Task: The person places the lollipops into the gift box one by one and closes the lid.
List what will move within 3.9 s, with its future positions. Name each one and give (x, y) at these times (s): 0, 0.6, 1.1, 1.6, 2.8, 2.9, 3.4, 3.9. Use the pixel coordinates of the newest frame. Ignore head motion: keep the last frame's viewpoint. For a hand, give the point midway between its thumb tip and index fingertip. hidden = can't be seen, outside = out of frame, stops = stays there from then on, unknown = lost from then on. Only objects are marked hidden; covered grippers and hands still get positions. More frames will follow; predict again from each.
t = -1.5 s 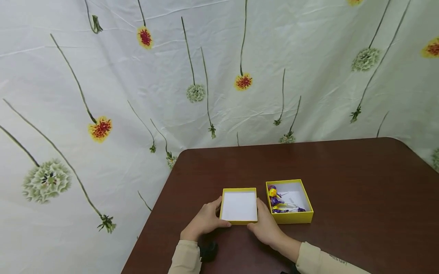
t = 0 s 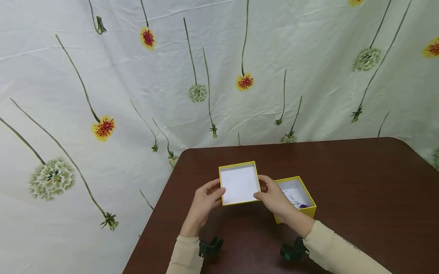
yellow gift box lid: (239, 183) (250, 175) (260, 172) (269, 172) (290, 190) (290, 190) (290, 193) hidden
yellow gift box base: (292, 200) (292, 200) (292, 200) (292, 200) (292, 200) (292, 200) (291, 214) (291, 215)
left hand: (215, 184) (225, 173) (231, 172) (246, 178) (269, 204) stops
right hand: (247, 185) (258, 172) (269, 166) (275, 170) (295, 191) (295, 191) (295, 195) unknown

